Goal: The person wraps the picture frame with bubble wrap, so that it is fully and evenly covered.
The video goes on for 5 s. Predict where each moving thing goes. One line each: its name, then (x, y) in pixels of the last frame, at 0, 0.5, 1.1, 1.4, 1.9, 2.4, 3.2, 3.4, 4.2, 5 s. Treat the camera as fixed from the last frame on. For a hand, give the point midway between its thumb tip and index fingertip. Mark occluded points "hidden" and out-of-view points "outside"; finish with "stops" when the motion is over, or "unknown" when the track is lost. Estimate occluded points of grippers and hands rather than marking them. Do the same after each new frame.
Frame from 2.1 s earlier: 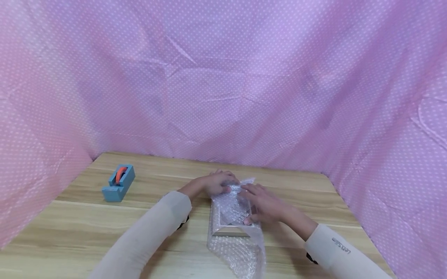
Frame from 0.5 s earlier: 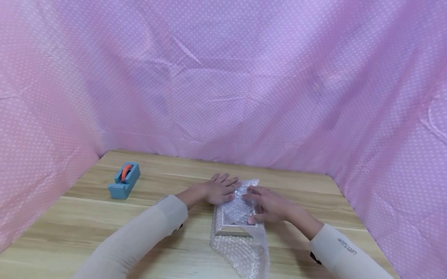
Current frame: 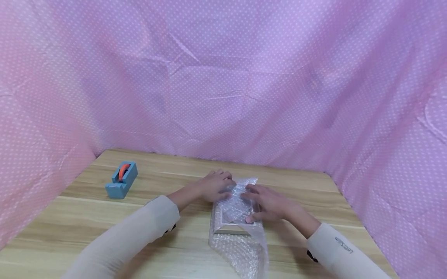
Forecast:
clear bubble wrap sheet: (238, 223) (239, 225) (239, 224) (239, 224) (239, 219) (238, 208) stops
left hand: (233, 192) (233, 199) (232, 200) (232, 200) (233, 199) (233, 199) (232, 215) stops
right hand: (243, 208) (243, 210) (255, 225) (253, 241) (252, 243) (252, 216) (251, 217) (251, 217) (248, 208) (249, 206)

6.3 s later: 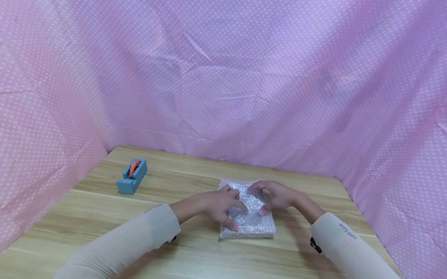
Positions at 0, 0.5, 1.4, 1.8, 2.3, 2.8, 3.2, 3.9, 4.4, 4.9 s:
left hand: (242, 224) (242, 225) (242, 226) (239, 220) (223, 188) (177, 160) (139, 158) (124, 177) stops

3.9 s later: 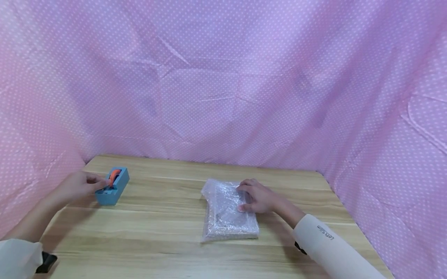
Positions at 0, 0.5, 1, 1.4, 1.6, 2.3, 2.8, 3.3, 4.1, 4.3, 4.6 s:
strip of clear tape: hidden hidden hidden hidden hidden (106, 190) (106, 191) (108, 192) (113, 193) (126, 199) (150, 199)
left hand: (103, 187) (103, 190) (105, 187) (103, 187) (102, 186) (92, 197) (96, 198) unknown

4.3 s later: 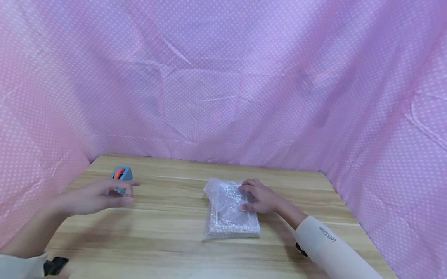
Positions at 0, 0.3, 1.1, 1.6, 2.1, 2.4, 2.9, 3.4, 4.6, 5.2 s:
strip of clear tape: (130, 197) (152, 197) (196, 200) (222, 200) (231, 195) (232, 196) (231, 195) (230, 194) hidden hidden
left hand: (122, 204) (148, 205) (191, 205) (215, 202) (222, 198) (223, 200) (226, 199) (227, 199) (224, 190) (228, 207)

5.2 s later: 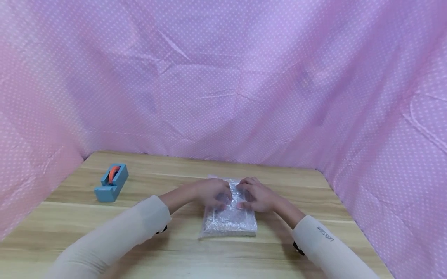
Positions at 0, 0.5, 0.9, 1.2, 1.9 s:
left hand: (226, 206) (229, 212) (229, 220) (230, 222) (230, 223)

